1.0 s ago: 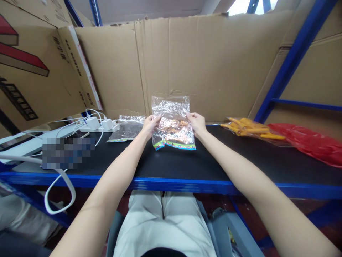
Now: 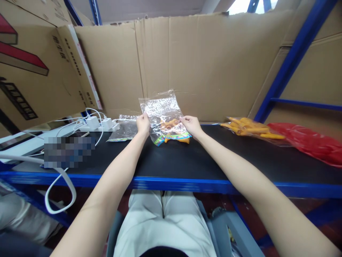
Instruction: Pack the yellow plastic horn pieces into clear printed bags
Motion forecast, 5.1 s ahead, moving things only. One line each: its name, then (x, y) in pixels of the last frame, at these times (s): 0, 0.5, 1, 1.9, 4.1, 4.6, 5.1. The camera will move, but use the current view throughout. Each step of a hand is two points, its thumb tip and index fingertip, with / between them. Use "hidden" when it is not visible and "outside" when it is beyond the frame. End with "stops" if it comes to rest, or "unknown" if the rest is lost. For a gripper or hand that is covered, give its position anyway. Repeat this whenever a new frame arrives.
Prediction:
clear printed plastic bag: (163, 118) (172, 112) (168, 109) (178, 95) (130, 124) (127, 126) (125, 127)
left hand: (147, 110)/(148, 119) (159, 113)/(155, 122) (151, 113)/(150, 121) (167, 124)/(176, 112) (143, 131)/(135, 135) (143, 134)/(140, 131) (142, 131)/(138, 129)
right hand: (178, 117)/(180, 123) (186, 112)/(185, 118) (183, 113)/(183, 120) (190, 108)/(188, 110) (191, 119)/(189, 119) (233, 121)/(241, 117) (235, 129)/(244, 123)

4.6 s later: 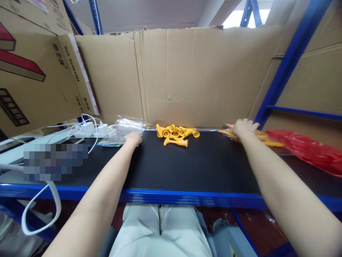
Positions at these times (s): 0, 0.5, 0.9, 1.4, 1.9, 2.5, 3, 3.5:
clear printed plastic bag: (246, 133) (243, 134) (242, 133) (225, 121) (200, 103) (174, 132) (174, 130) (172, 131)
left hand: (140, 140)/(137, 137) (139, 137)/(135, 135) (142, 134)/(141, 135) (146, 132)/(146, 134) (155, 129)/(156, 126) (168, 137)/(167, 124) (170, 130)/(172, 126) (168, 128)/(172, 126)
right hand: (231, 128)/(239, 124) (233, 136)/(242, 130) (239, 131)/(244, 130) unknown

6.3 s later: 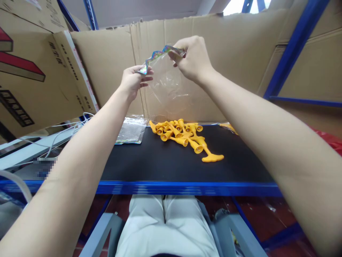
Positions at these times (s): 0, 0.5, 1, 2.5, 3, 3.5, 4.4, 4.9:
clear printed plastic bag: (167, 77) (165, 100) (167, 123) (169, 126) (171, 122) (171, 130) (172, 118) (173, 117)
left hand: (151, 70)/(151, 70) (152, 96)/(154, 90) (153, 118)/(154, 118) (156, 117)/(155, 121) (155, 118)/(151, 121) (156, 116)/(153, 125) (162, 121)/(154, 131) (153, 117)/(149, 114)
right hand: (165, 54)/(172, 64) (176, 96)/(173, 94) (179, 119)/(175, 122) (185, 118)/(183, 120) (187, 114)/(185, 120) (189, 117)/(187, 120) (189, 115)/(188, 118) (189, 112)/(188, 116)

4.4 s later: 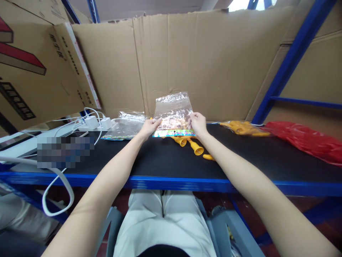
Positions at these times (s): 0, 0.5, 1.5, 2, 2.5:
clear printed plastic bag: (173, 116) (173, 115) (133, 109) (127, 126) (127, 127)
yellow plastic horn piece: (209, 156) (209, 156) (209, 156) (209, 156) (215, 141)
left hand: (162, 119)/(155, 128) (154, 115)/(150, 111) (123, 128)/(133, 121) (121, 139)/(125, 137) (128, 133)/(128, 132)
right hand: (190, 113)/(189, 116) (190, 111)/(189, 114) (186, 114)/(186, 111) (202, 139)/(207, 135) (213, 139)/(210, 137)

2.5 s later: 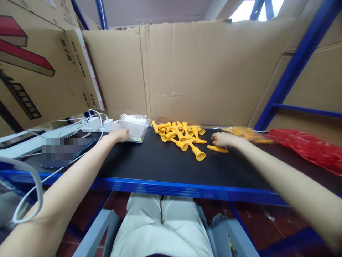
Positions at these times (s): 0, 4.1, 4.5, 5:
clear printed plastic bag: (247, 135) (240, 137) (232, 126) (191, 125)
yellow plastic horn piece: (217, 147) (211, 137) stops
left hand: (129, 135)/(129, 134) (173, 139)/(170, 129) stops
right hand: (215, 144)/(212, 142) (231, 135)/(230, 135) (229, 130)/(232, 126) (200, 128)/(198, 122)

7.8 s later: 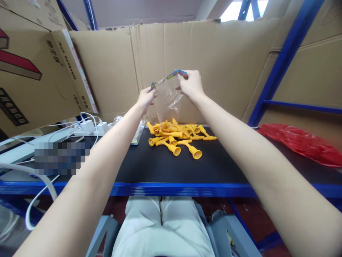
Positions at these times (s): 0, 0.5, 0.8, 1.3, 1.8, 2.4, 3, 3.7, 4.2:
clear printed plastic bag: (169, 96) (172, 98) (168, 114) (174, 120) (175, 122) (172, 121) (165, 123) (164, 128) (170, 132)
left hand: (158, 86)/(158, 85) (142, 103)/(151, 106) (156, 121)/(155, 124) (159, 125)/(156, 127) (158, 131)/(158, 130) (158, 120)/(155, 127) (153, 116)/(151, 123) (150, 115)/(152, 124) unknown
right hand: (174, 71)/(173, 73) (184, 109)/(176, 105) (185, 126)/(177, 124) (193, 111)/(187, 113) (188, 116)/(185, 118) (184, 124)/(186, 122) (182, 125)/(183, 123) (178, 131)/(180, 126) (185, 122)/(185, 125)

